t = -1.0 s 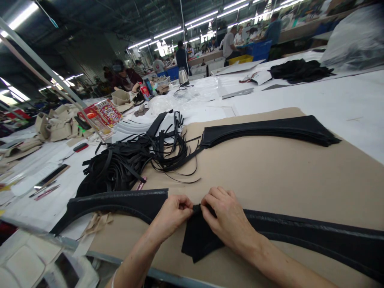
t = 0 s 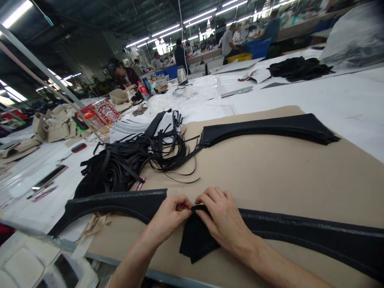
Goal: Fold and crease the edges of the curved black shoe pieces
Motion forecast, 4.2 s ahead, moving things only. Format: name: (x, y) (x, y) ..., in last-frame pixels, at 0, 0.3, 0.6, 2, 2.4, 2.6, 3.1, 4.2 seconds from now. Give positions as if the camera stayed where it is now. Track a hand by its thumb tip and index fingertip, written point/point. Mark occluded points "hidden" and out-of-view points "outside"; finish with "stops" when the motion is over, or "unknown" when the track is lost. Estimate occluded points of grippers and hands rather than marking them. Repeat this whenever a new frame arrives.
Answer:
curved black shoe piece: (272, 224) (272, 225) (272, 224) (280, 226) (282, 225) (283, 225) (283, 226) (293, 227)
left hand: (192, 212)/(192, 214) (192, 211)/(193, 214) (192, 214)/(191, 214) (193, 200)/(199, 204) (193, 201)/(199, 205) (195, 202)/(198, 207) (195, 210)/(200, 204) (197, 215)/(212, 205)
right hand: (200, 209)/(197, 207) (198, 208)/(196, 208) (196, 206)/(197, 209) (213, 202)/(206, 206) (213, 203)/(207, 208) (213, 205)/(208, 210) (213, 211)/(209, 213) (227, 213)/(221, 212)

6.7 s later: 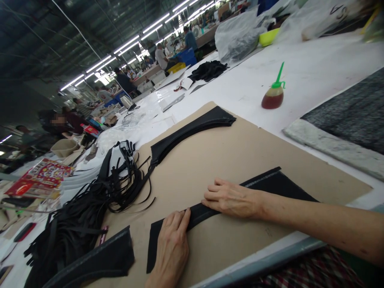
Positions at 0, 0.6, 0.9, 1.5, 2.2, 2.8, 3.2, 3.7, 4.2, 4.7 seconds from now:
curved black shoe piece: (211, 206) (212, 208) (215, 207) (216, 205) (223, 202) (228, 198) (236, 197) (236, 201) (236, 200) (218, 205)
left hand: (181, 227)/(191, 210) (191, 220)/(203, 203) (196, 220)/(207, 201) (198, 214)/(211, 200) (211, 210)/(224, 192) (219, 202)/(233, 189) (233, 200)/(243, 186) (238, 195)/(255, 179) (242, 197)/(259, 179) (245, 197)/(257, 179)
right hand: (211, 205)/(208, 205) (210, 205)/(211, 205) (218, 201)/(222, 202) (232, 197)/(229, 197) (246, 191)/(248, 191) (256, 188)/(252, 187) (262, 184)/(257, 184) (282, 179)/(273, 179) (297, 170)/(283, 171) (298, 174)/(277, 173)

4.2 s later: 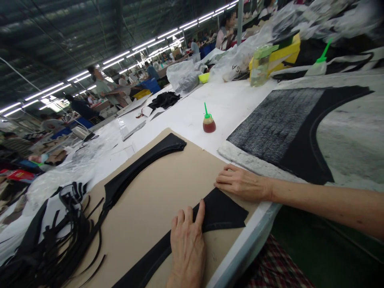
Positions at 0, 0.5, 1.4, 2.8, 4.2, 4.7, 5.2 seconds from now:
curved black shoe piece: (183, 230) (170, 241) (173, 236) (169, 240) (140, 166) (144, 162) (144, 162)
curved black shoe piece: (309, 120) (309, 120) (309, 120) (309, 120) (309, 120) (309, 120) (322, 122)
left hand: (191, 223)/(202, 200) (193, 223)/(200, 201) (136, 274)/(139, 261) outside (105, 184)/(102, 183) unknown
right hand: (223, 187)/(217, 189) (224, 191)/(213, 192) (209, 208)/(192, 212) (190, 213)/(183, 208) (158, 144)/(156, 147) (179, 165)/(175, 163) (312, 160)/(319, 147)

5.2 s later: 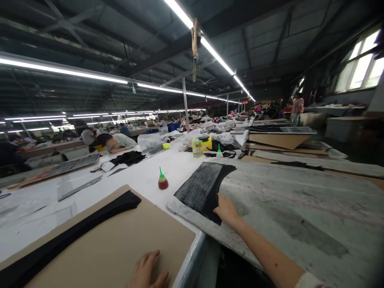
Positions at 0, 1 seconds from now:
left hand: (159, 274)/(159, 254) (214, 222)/(214, 214)
right hand: (214, 207)/(217, 199) (208, 174)/(212, 177)

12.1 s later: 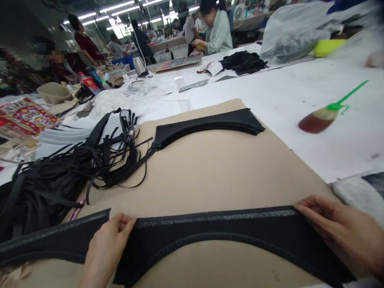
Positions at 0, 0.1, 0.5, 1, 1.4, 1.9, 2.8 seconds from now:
curved black shoe piece: (210, 225) (213, 225) (218, 225) (225, 226) (226, 225) (228, 226) (208, 225)
thin black strip: (210, 213) (213, 212) (218, 212) (217, 213) (218, 212) (218, 212) (205, 215)
left hand: (133, 218)/(129, 228) (132, 217)/(127, 225) (148, 220)/(153, 215) (204, 217)/(209, 212) (205, 216)/(210, 216) (207, 226)/(217, 218) (206, 247)/(213, 226)

